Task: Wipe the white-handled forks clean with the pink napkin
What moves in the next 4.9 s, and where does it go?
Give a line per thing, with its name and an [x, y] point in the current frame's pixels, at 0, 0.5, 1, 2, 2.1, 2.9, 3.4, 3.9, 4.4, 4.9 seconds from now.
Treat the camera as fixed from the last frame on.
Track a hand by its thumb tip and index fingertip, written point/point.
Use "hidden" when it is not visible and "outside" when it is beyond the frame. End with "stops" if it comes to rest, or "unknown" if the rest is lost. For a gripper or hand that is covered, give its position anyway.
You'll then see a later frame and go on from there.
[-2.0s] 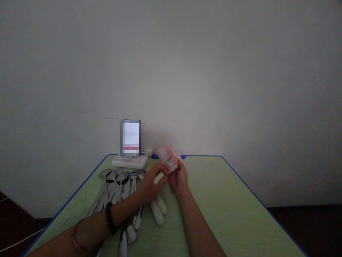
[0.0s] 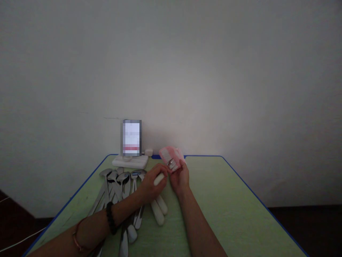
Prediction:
right hand: [179, 159]/[175, 154] [178, 159]/[176, 154] [178, 159]/[175, 155] [177, 158]/[174, 155] [177, 159]/[175, 156] [171, 163]/[173, 164] [171, 159]/[172, 164] [172, 159]/[171, 163] [177, 159]/[174, 157] [175, 157]/[171, 157]

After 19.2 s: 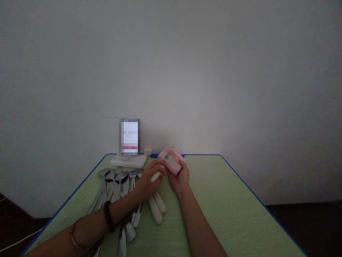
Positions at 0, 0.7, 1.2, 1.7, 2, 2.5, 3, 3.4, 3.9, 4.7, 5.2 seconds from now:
white-handled fork: [159, 173] [163, 176] [164, 175] [163, 174] [167, 172] [169, 166] [168, 169] [169, 166] [170, 172] [170, 173] [170, 175]
left hand: [161, 173]/[165, 176] [164, 179]/[169, 181] [167, 178]/[170, 178] [168, 177]/[168, 179] [165, 177]/[169, 174] [168, 169]/[168, 165] [166, 170]/[167, 165] [164, 167]/[161, 174] [170, 177]/[167, 172] [170, 180]/[173, 167] [170, 183]/[173, 167]

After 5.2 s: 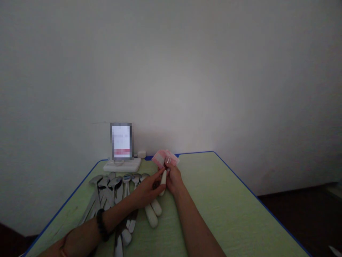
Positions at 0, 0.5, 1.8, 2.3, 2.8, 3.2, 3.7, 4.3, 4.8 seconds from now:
left hand: [164, 184]/[167, 168] [164, 185]/[166, 167] [165, 186]/[163, 161] stops

